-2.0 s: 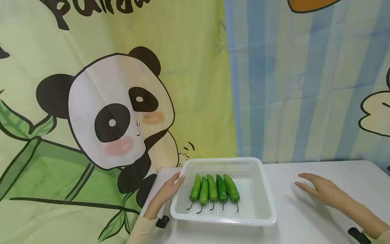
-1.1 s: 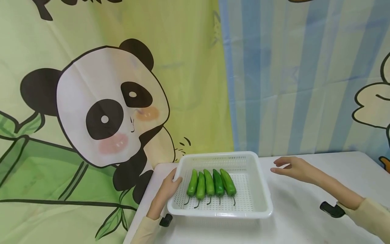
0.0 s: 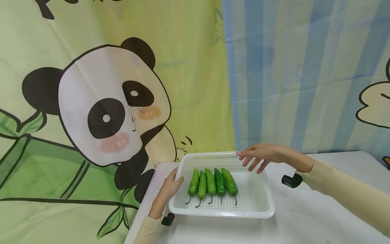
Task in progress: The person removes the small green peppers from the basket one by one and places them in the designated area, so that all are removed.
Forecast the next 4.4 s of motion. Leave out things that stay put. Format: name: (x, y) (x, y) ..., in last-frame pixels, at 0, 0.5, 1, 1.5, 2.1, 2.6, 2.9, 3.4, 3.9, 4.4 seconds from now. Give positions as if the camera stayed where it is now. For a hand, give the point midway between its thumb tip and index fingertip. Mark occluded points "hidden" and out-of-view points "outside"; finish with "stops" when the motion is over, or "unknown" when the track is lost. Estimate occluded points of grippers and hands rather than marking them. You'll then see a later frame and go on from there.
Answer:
green pepper: (230, 182) (230, 182) (230, 182) (230, 182) (230, 183) (231, 183) (228, 178) (230, 164) (247, 158) (276, 161)
right hand: (239, 158) (228, 166) (227, 177) (227, 180) (228, 180) (228, 181) (225, 174) (229, 161) (246, 154) (274, 157)

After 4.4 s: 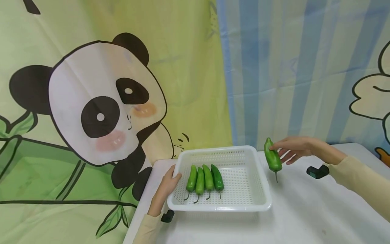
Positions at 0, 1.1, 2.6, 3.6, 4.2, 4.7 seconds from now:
green pepper: (272, 156) (281, 176) stops
right hand: (270, 152) (280, 171) (265, 154) (234, 158) (221, 173) (217, 176)

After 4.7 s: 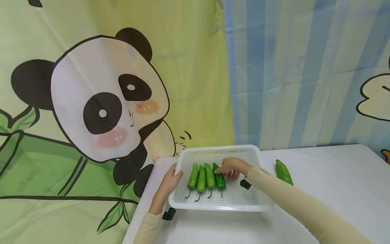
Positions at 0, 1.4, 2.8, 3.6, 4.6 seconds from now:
dark green pepper: (219, 177) (220, 176) (236, 167) (259, 165) (295, 165)
right hand: (219, 175) (218, 175) (233, 165) (257, 161) (294, 162)

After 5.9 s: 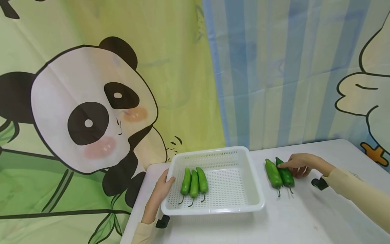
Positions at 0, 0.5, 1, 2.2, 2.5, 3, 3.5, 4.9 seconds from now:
right hand: (286, 170) (285, 164) (273, 155) (246, 154) (237, 155) (224, 162) (213, 167) (202, 180)

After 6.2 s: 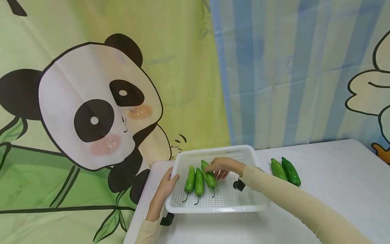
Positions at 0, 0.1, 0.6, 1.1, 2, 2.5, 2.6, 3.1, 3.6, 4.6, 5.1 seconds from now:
green pepper: (208, 175) (209, 175) (212, 180) (215, 178) (247, 173) (272, 170) (277, 170) (297, 168) (308, 175) (303, 173) (300, 170)
right hand: (206, 174) (206, 174) (208, 179) (211, 177) (243, 172) (268, 169) (274, 169) (296, 163) (307, 170) (303, 170) (303, 165)

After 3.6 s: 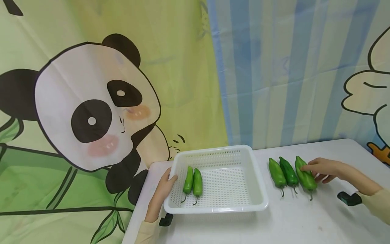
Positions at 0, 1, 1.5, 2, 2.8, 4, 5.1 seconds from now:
green pepper: (305, 174) (300, 172) (297, 169) stops
right hand: (304, 170) (300, 170) (301, 165) (298, 153) (275, 145) (224, 157) (202, 177)

